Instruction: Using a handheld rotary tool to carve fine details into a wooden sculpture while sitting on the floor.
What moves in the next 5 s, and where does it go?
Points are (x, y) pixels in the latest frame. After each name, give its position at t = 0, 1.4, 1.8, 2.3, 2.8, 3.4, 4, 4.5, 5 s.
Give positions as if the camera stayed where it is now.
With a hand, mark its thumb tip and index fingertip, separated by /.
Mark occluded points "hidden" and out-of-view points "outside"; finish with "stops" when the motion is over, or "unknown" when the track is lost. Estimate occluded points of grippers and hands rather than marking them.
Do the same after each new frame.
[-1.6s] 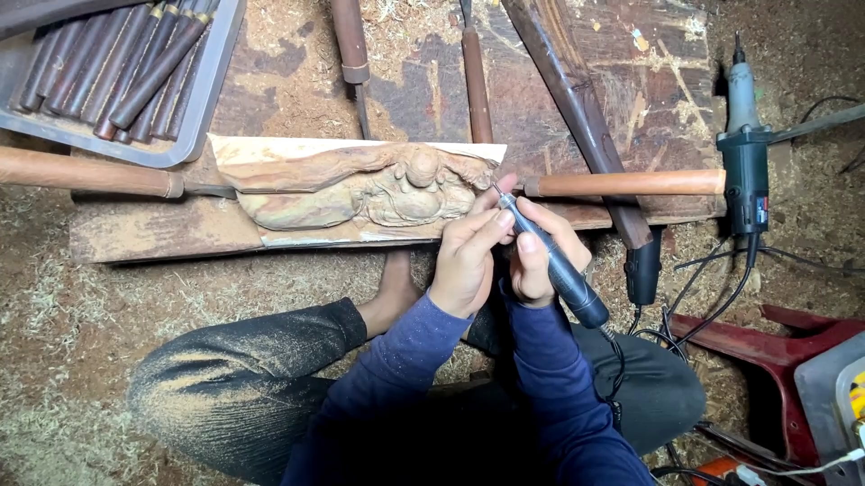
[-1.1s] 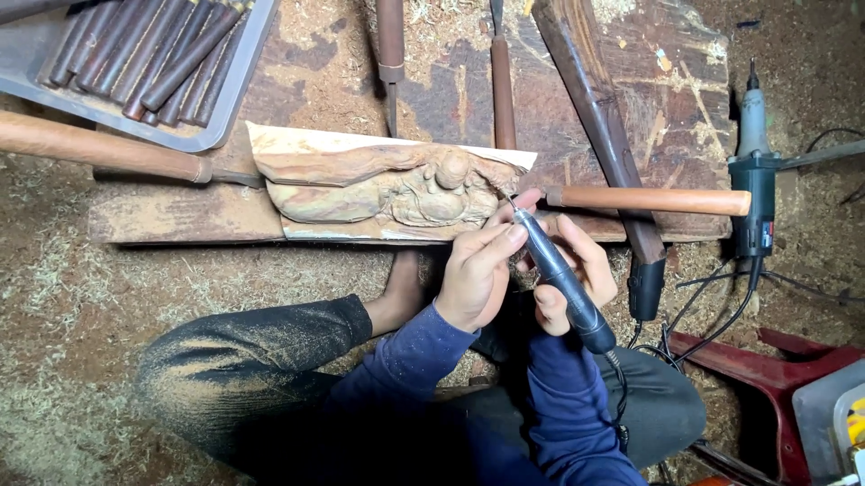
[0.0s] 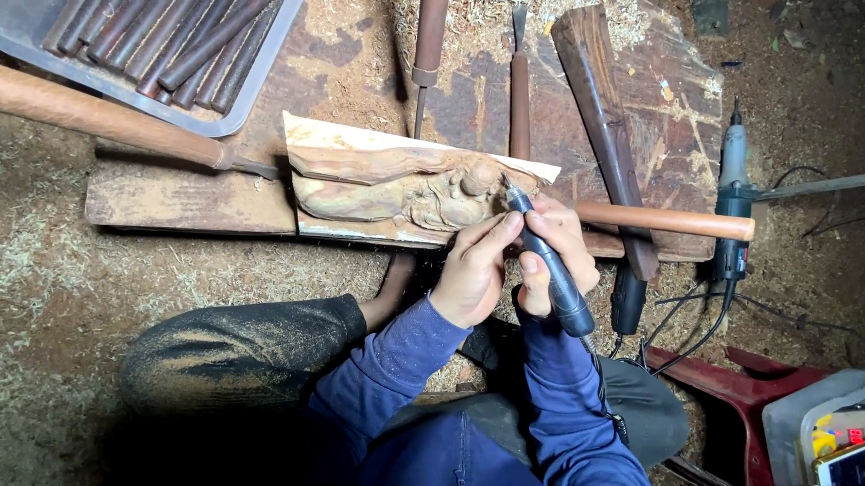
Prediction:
black corded rotary carving tool: (551, 263) (556, 271) (553, 269) (561, 275) stops
left hand: (515, 221)/(529, 220) (528, 223)/(543, 228) (522, 221)/(542, 226) (534, 232)/(547, 232) (535, 231)/(550, 231) (534, 233)/(548, 233) (529, 233)/(543, 235) (535, 231)/(548, 232) (536, 237)/(549, 238)
right hand: (523, 253)/(529, 212) (531, 265)/(535, 226) (523, 264)/(529, 223) (538, 270)/(543, 231) (538, 269)/(543, 228) (540, 269)/(543, 230) (533, 265)/(539, 227) (535, 267)/(538, 229) (537, 271)/(543, 232)

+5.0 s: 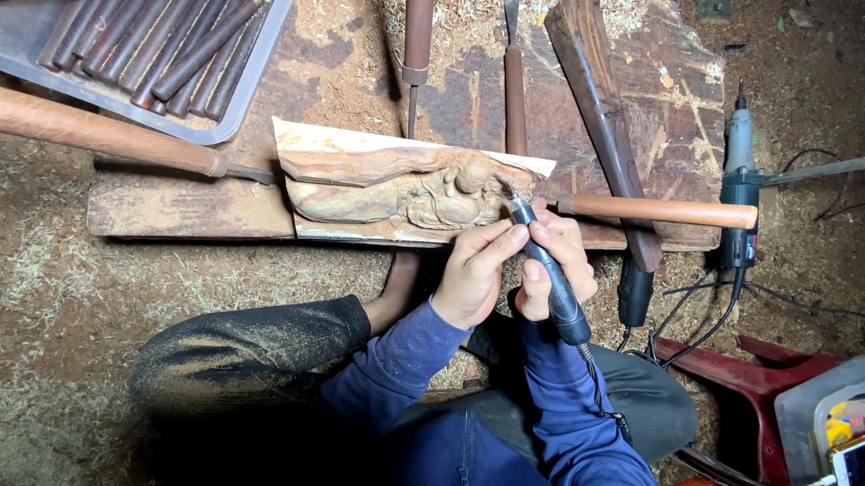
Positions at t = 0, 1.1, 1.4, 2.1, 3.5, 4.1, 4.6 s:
black corded rotary carving tool: (550, 270) (493, 306) (463, 300) (461, 265) outside (492, 393) (469, 311)
left hand: (524, 230)/(537, 230) (471, 262)/(478, 288) (437, 250)/(450, 267) (432, 226)/(446, 234) (222, 405)/(248, 377) (451, 337)/(471, 304) (447, 250)/(470, 254)
right hand: (525, 264)/(531, 225) (478, 326)/(479, 277) (449, 315)/(454, 274) (425, 280)/(430, 245) outside (454, 386)/(474, 356) (430, 316)/(441, 284)

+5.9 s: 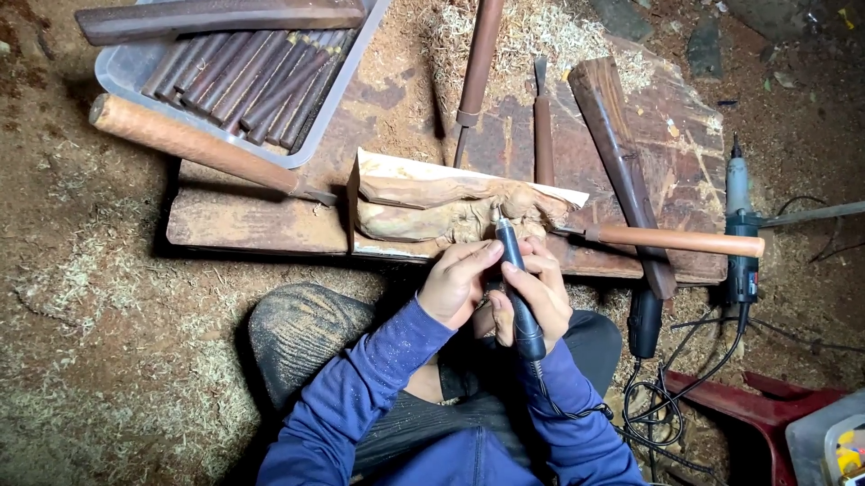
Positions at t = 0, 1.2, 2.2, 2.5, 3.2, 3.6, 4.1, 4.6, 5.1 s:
black corded rotary carving tool: (519, 290) (518, 287) (520, 289) (519, 287) (522, 290) (568, 339) (527, 278) (552, 304) (550, 269)
left hand: (506, 241)/(520, 253) (502, 240)/(514, 254) (505, 240)/(518, 253) (503, 242)/(516, 254) (503, 245)/(517, 255) (528, 294)/(530, 312) (502, 226)/(522, 239) (527, 247)/(523, 267) (505, 217)/(519, 225)
right hand: (488, 291)/(500, 265) (489, 292)/(498, 264) (491, 295)/(500, 267) (489, 291)/(498, 264) (493, 295)/(503, 266) (531, 334)/(542, 287) (493, 263)/(501, 230) (516, 279)/(527, 245) (509, 236)/(515, 220)

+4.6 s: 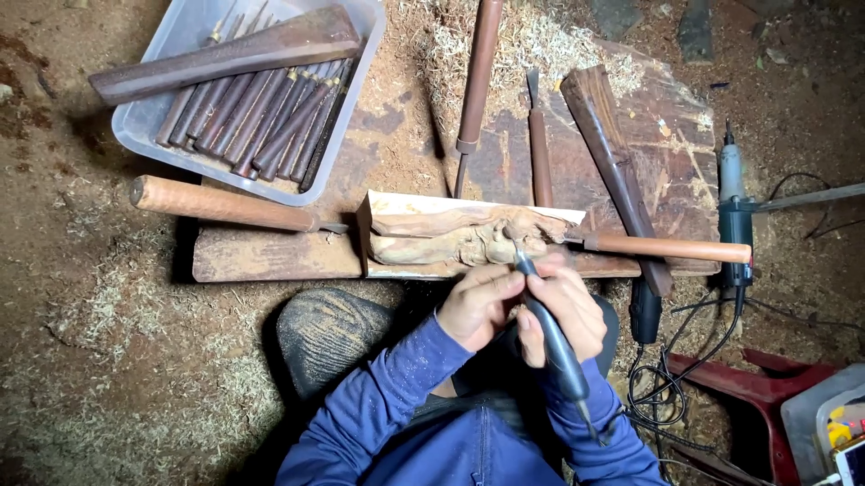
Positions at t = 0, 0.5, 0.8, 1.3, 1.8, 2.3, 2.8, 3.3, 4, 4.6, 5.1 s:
black corded rotary carving tool: (551, 328) (549, 295) (548, 293) (550, 291) (549, 289) (548, 292) (547, 292) (547, 294) (550, 295) (555, 295) (554, 284)
left hand: (526, 270)/(523, 289) (505, 243)/(518, 252) (507, 236)/(524, 246) (510, 240)/(527, 248) (507, 238)/(518, 251) (507, 244)/(518, 257) (504, 244)/(518, 257) (503, 246)/(516, 255) (508, 245)/(521, 255) (514, 248)/(530, 254) (514, 235)/(535, 239)
right hand: (517, 310)/(526, 274) (509, 266)/(515, 248) (508, 259)/(515, 242) (513, 255)/(518, 240) (508, 257)/(515, 241) (507, 260)/(514, 244) (506, 263)/(512, 245) (504, 263)/(509, 245) (508, 266)/(512, 248) (518, 263)/(521, 241) (515, 250)/(519, 230)

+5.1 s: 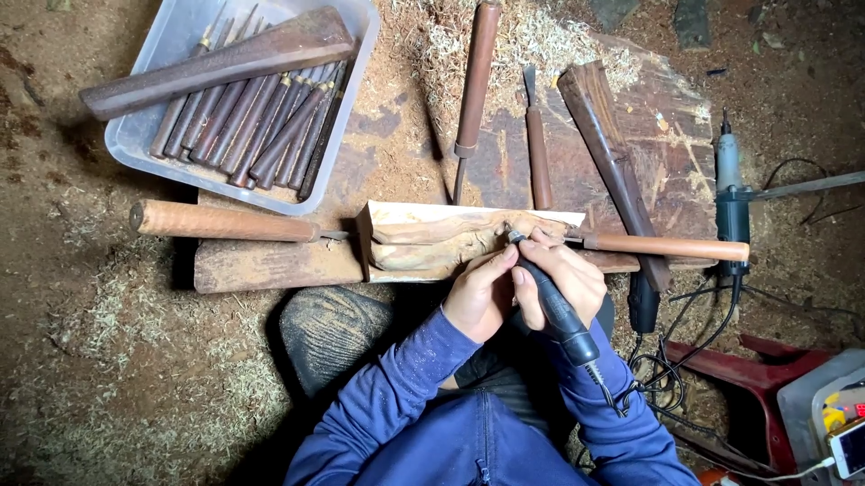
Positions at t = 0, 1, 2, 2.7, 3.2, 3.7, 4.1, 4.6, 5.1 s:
black corded rotary carving tool: (554, 298) (622, 279) (602, 254) (600, 255) (599, 258) (602, 263) (600, 265) (601, 265) (610, 325)
left hand: (513, 246)/(534, 250) (547, 250)/(562, 250) (527, 233)/(540, 232) (525, 233)/(539, 233) (527, 234)/(542, 232) (528, 237)/(542, 235) (528, 238)/(542, 234) (531, 234)/(547, 232) (561, 277)/(571, 281)
right hand: (515, 266)/(519, 245) (569, 260)/(560, 242) (536, 233)/(535, 222) (537, 236)/(535, 225) (536, 235)/(534, 226) (536, 239)/(533, 231) (539, 240)/(535, 231) (541, 235)/(539, 226) (575, 309)/(575, 268)

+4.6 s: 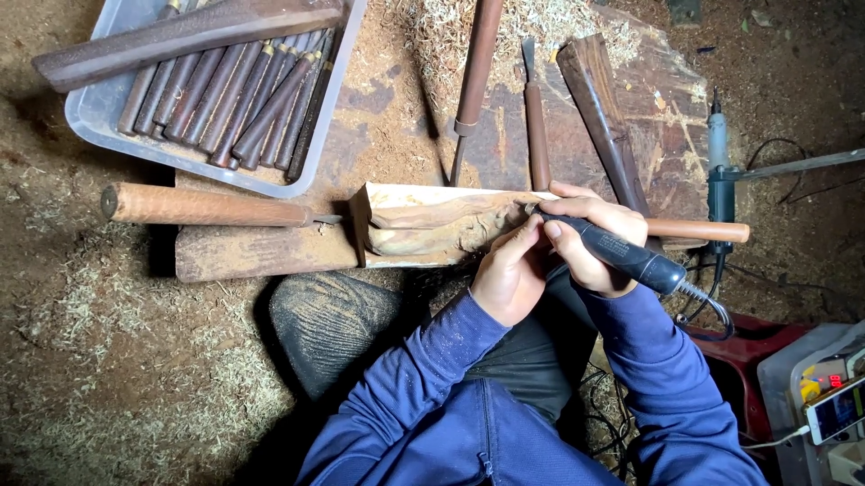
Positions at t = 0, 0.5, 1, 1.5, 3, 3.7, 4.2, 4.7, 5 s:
black corded rotary carving tool: (610, 248) (617, 311) (536, 294) (530, 290) (526, 297) (525, 290) stops
left hand: (535, 216)/(553, 214) (566, 262)/(576, 266) (521, 233)/(538, 242) (509, 233)/(528, 236) (500, 243)/(512, 257) (498, 237)/(513, 247) (497, 236)/(513, 246) stops
right hand: (547, 218)/(544, 208) (583, 294)/(581, 251) (503, 277)/(520, 241) (499, 268)/(515, 232) (496, 282)/(511, 245) (501, 272)/(514, 236) stops

